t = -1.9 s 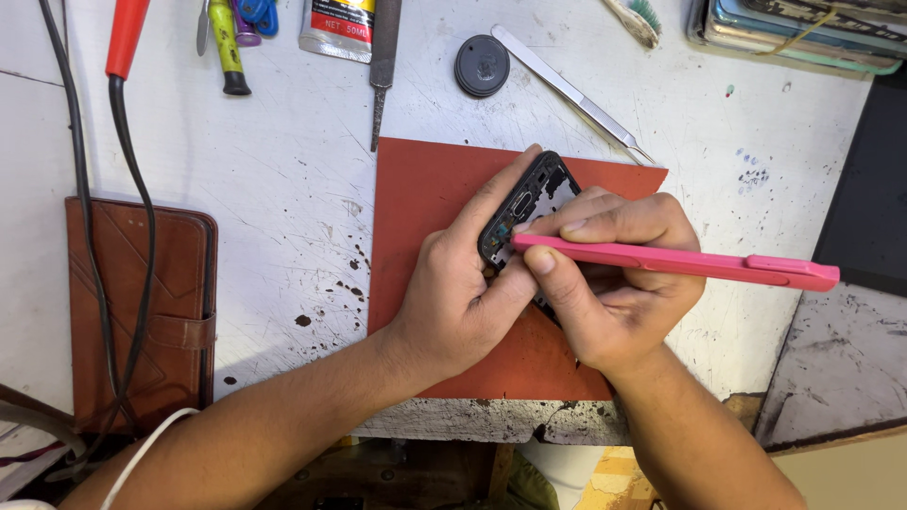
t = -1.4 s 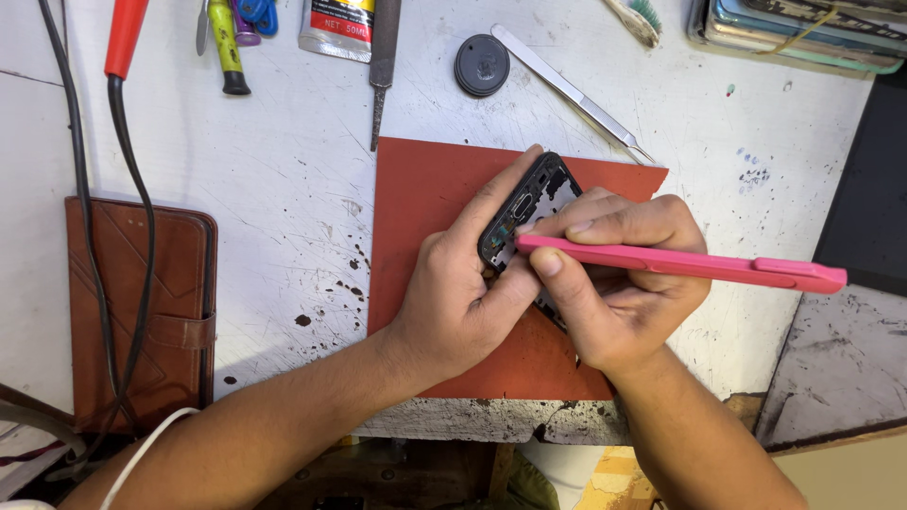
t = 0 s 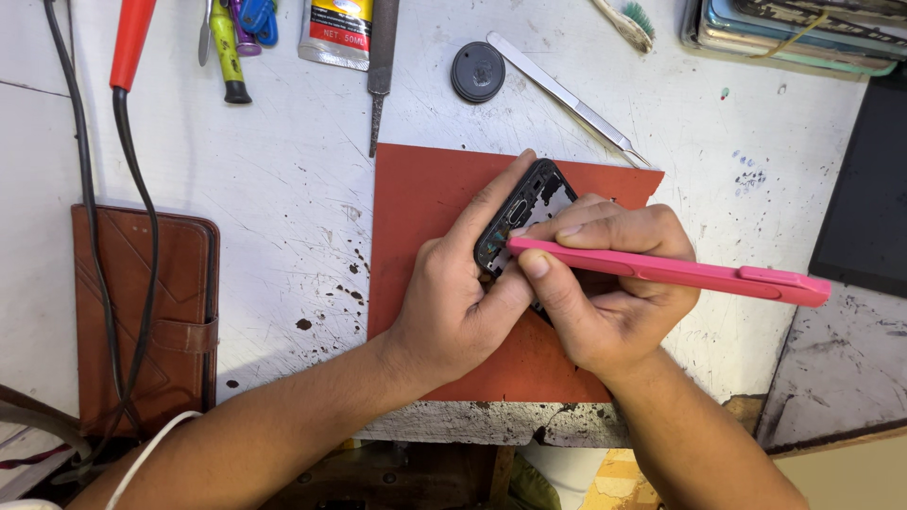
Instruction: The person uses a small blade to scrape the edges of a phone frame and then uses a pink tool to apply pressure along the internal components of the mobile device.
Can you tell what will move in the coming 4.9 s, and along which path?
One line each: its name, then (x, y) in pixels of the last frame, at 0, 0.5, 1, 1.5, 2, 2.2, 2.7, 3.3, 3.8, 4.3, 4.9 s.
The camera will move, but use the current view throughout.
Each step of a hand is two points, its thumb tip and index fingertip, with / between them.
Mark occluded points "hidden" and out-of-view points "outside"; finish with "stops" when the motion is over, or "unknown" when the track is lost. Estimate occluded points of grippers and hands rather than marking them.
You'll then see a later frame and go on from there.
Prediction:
pink craft knife: (669, 271) (677, 277) (690, 260) (697, 249) (719, 244) (727, 241) (724, 242) (691, 254) (665, 270) (670, 267) (662, 268)
black phone frame: (543, 220) (544, 222) (541, 223) (554, 274) (558, 268) (557, 263) (556, 263) (546, 273) (543, 217) stops
left hand: (515, 265)/(517, 154) (515, 265)/(518, 154) (521, 263)/(524, 152) (506, 238)/(510, 222) (458, 210)/(473, 201) (453, 205)/(472, 191) (458, 209)/(475, 193) (514, 243)/(523, 179) (514, 249)/(525, 174) stops
right hand: (534, 250)/(584, 245) (542, 251)/(592, 238) (553, 245)/(604, 231) (566, 236)/(608, 225) (589, 229)/(634, 214) (605, 219)/(646, 205) (602, 220)/(643, 207) (566, 235)/(610, 228) (535, 251)/(579, 245) (538, 250)/(583, 246) (534, 247)/(576, 243)

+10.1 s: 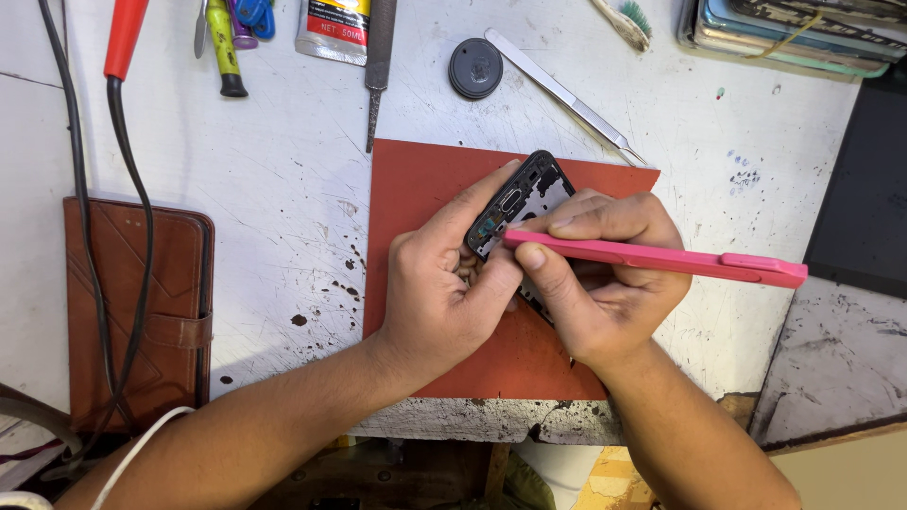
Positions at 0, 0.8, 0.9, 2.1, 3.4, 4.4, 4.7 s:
pink craft knife: (655, 256) (657, 254) (654, 263) (664, 260) (661, 257) (685, 237) (679, 237)
black phone frame: (536, 213) (541, 208) (541, 212) (540, 210) (540, 212) (542, 259) (541, 260)
left hand: (510, 238)/(516, 164) (514, 238)/(521, 165) (515, 239)/(521, 165) (512, 241)/(517, 168) (514, 239)/(520, 169) (501, 225)/(509, 162) (485, 205)/(507, 179)
right hand: (530, 239)/(572, 236) (536, 237)/(578, 234) (534, 243)/(575, 239) (538, 239)/(581, 238) (536, 237)/(578, 235) (567, 219)/(600, 214) (562, 216)/(597, 213)

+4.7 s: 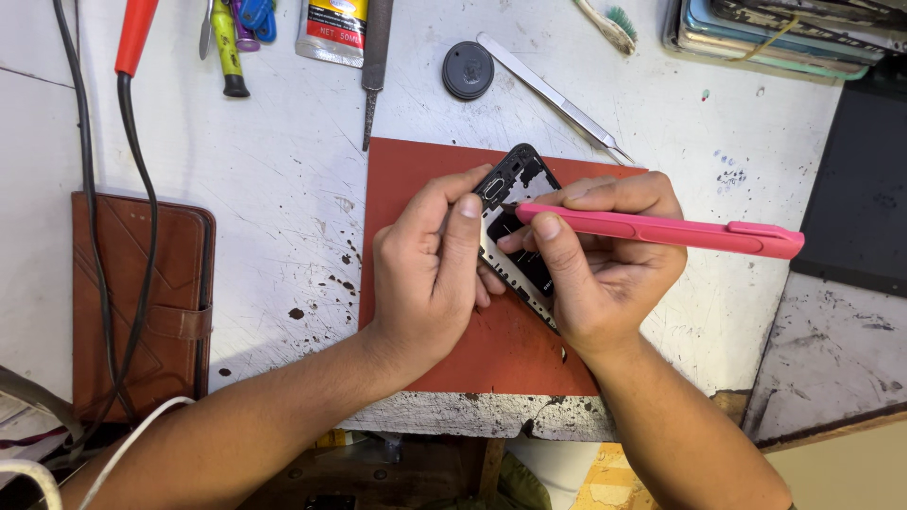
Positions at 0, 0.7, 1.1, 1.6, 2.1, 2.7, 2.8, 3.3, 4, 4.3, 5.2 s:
pink craft knife: (659, 231) (667, 233) (675, 231) (672, 231) (638, 245) stops
black phone frame: (529, 255) (530, 258) (532, 255) (532, 257) (528, 206) stops
left hand: (474, 203)/(496, 178) (465, 203)/(463, 204) (432, 188)/(450, 200) (449, 200)/(471, 175) (500, 232)/(512, 187) (500, 228)/(512, 183) stops
right hand: (548, 212)/(582, 210) (556, 216)/(588, 212) (564, 210)/(594, 207) (563, 215)/(595, 209) (522, 232)/(556, 222) (518, 227)/(555, 210) (523, 226)/(558, 213) (524, 226)/(557, 216) (522, 230)/(554, 218) (522, 230)/(554, 223) (526, 224)/(559, 218)

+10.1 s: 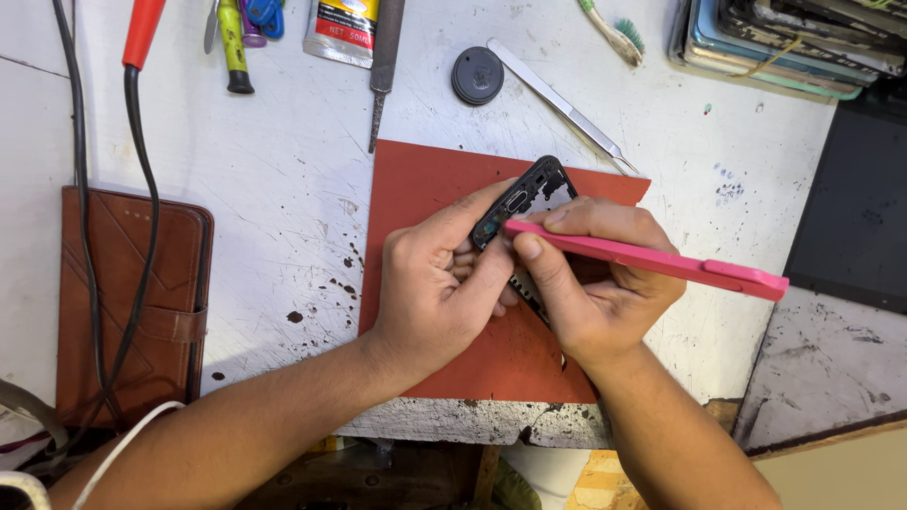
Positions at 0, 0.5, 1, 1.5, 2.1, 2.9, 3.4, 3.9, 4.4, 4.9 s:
pink craft knife: (645, 258) (646, 257) (649, 257) (644, 259) (648, 264) (658, 248) (676, 257) (677, 242) (660, 252) (658, 252)
right hand: (529, 239)/(562, 232) (534, 230)/(565, 220) (536, 235)/(566, 228) (527, 242)/(558, 231) (533, 235)/(564, 226) (531, 240)/(562, 228) (547, 237)/(578, 228) (548, 233)/(582, 224) (534, 233)/(565, 225) (538, 230)/(569, 224)

